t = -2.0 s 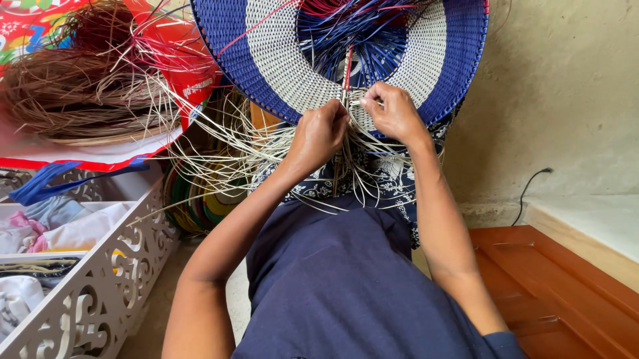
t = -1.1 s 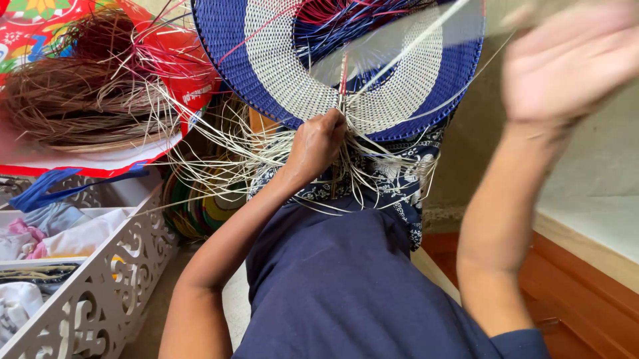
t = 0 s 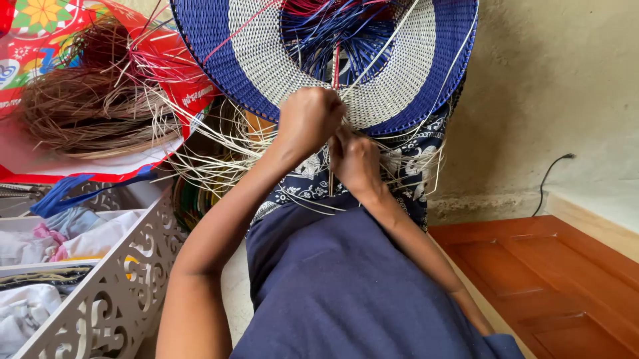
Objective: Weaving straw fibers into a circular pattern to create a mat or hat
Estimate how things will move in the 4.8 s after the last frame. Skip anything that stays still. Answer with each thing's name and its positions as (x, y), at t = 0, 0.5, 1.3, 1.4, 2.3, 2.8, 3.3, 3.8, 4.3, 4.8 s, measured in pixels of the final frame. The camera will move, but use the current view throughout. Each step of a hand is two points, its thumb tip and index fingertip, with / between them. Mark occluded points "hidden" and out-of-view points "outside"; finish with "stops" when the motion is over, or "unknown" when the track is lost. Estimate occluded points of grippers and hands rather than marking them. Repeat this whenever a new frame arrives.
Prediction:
left hand: (338, 113)/(333, 109) (330, 106)/(325, 107) (299, 111)/(305, 109) (245, 98)/(240, 95) (334, 97)/(318, 101) (325, 95)/(315, 96) (330, 84)/(314, 97) (336, 96)/(324, 84) (303, 107)/(297, 111) (300, 112)/(293, 114)
right hand: (329, 140)/(334, 146) (331, 137)/(331, 132) (333, 137)/(334, 140) (332, 134)/(336, 141) (331, 136)/(336, 141) (375, 118)/(373, 125) outside/(612, 68) (339, 107)/(342, 106) (347, 104)/(348, 106) (350, 109)/(354, 111)

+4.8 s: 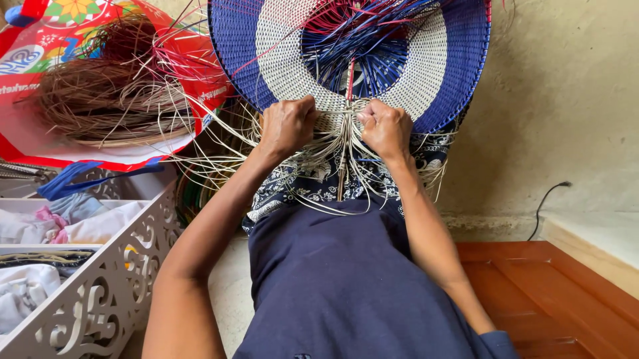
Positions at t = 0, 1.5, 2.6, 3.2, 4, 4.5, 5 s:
left hand: (314, 115)/(307, 117) (347, 106)/(342, 111) (342, 95)/(342, 99) (331, 92)/(332, 91) (311, 78)/(303, 87) (349, 158)/(336, 158) (353, 211)/(343, 205)
right hand: (362, 115)/(366, 118) (358, 104)/(356, 104) outside (371, 121)/(372, 127) (380, 131)/(379, 140) (359, 193)/(354, 199) (352, 140)/(359, 150)

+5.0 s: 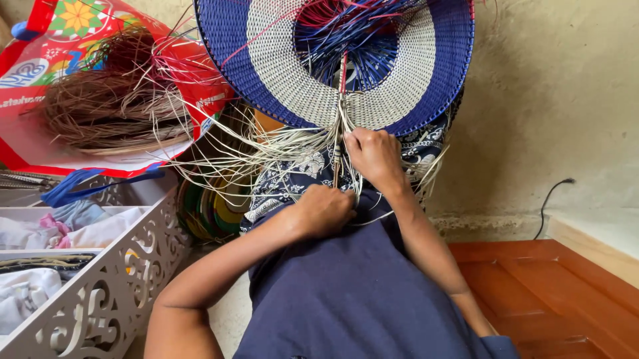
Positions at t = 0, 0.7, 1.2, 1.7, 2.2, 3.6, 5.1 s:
blue and cream woven straw fan: (342, 52) (345, 55) (345, 56) (345, 54) (346, 54) (362, 46) (368, 49)
left hand: (350, 210)/(340, 204) (327, 122)/(323, 123) (328, 113)/(325, 113) (332, 107)/(335, 105) (316, 100)/(308, 101) (312, 96)/(317, 92) (334, 120)/(334, 104)
right hand: (347, 140)/(355, 149) (352, 164)/(352, 168) (345, 162)/(349, 167) (345, 158)/(352, 168) (346, 136)/(352, 128) (357, 107)/(353, 104) (370, 107)/(372, 105)

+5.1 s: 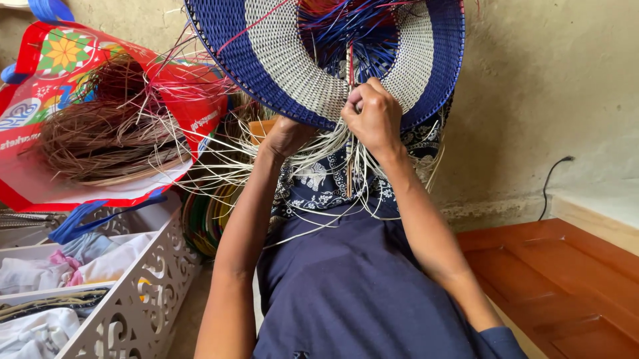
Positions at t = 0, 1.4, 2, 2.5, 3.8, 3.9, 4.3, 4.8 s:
blue and cream woven straw fan: (344, 48) (336, 56) (332, 54) (336, 54) (335, 50) (335, 51) stops
left hand: (320, 122)/(319, 105) (275, 132)/(267, 126) (305, 117)/(296, 112) (336, 125)/(331, 121) (319, 110)/(314, 111) (316, 107)/(310, 110) (331, 126)/(322, 119) (331, 126)/(321, 121)
right hand: (352, 106)/(354, 104) (337, 127)/(339, 107) (345, 112)/(342, 109) (338, 110)/(340, 113) (329, 148)/(341, 150) (330, 152)/(341, 156) (339, 147)/(343, 145) (345, 114)/(346, 114)

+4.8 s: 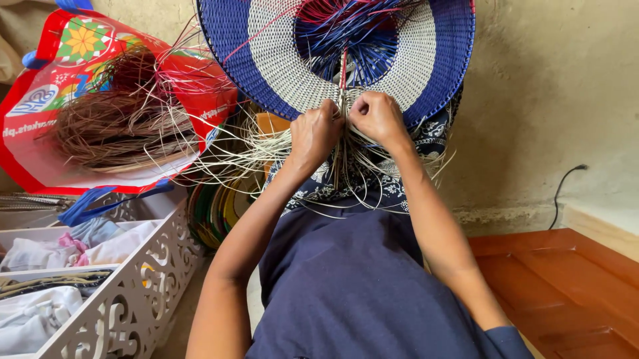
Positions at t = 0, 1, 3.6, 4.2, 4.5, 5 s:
blue and cream woven straw fan: (343, 50) (337, 52) (365, 44) (356, 43) (352, 44) (347, 45)
left hand: (341, 122)/(331, 117) (338, 123)/(328, 120) (414, 213)/(467, 195) (274, 111)/(274, 113) (325, 128)/(308, 127) (333, 113)/(324, 112)
right hand: (355, 111)/(356, 111) (356, 39)/(336, 40) (363, 111)/(363, 107) (360, 110)/(360, 108) stops

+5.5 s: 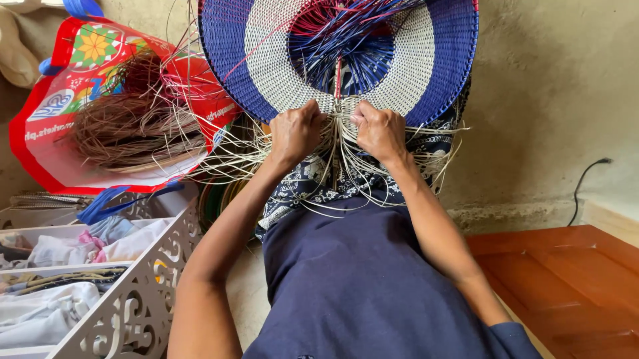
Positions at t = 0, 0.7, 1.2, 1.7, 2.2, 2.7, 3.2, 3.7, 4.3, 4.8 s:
blue and cream woven straw fan: (338, 55) (337, 55) (339, 50) (336, 48) (334, 48) (334, 50) (331, 48) (334, 47) (334, 48) (326, 39)
left hand: (322, 117)/(313, 119) (345, 115)/(349, 113) (344, 101)/(343, 108) (335, 106)/(336, 103) (335, 98)/(335, 98) (338, 98)/(336, 103) (335, 109)/(335, 104) (316, 99)/(314, 95) (327, 105)/(324, 101) (313, 78)/(307, 80)
right hand: (354, 117)/(359, 120) (364, 108)/(365, 115) (353, 99)/(355, 102) (348, 104)/(346, 102) (357, 100)/(349, 95) (637, 83)/outside (355, 115)/(353, 116) (375, 126)/(376, 126) (354, 113)/(354, 111) (351, 98)/(351, 105)

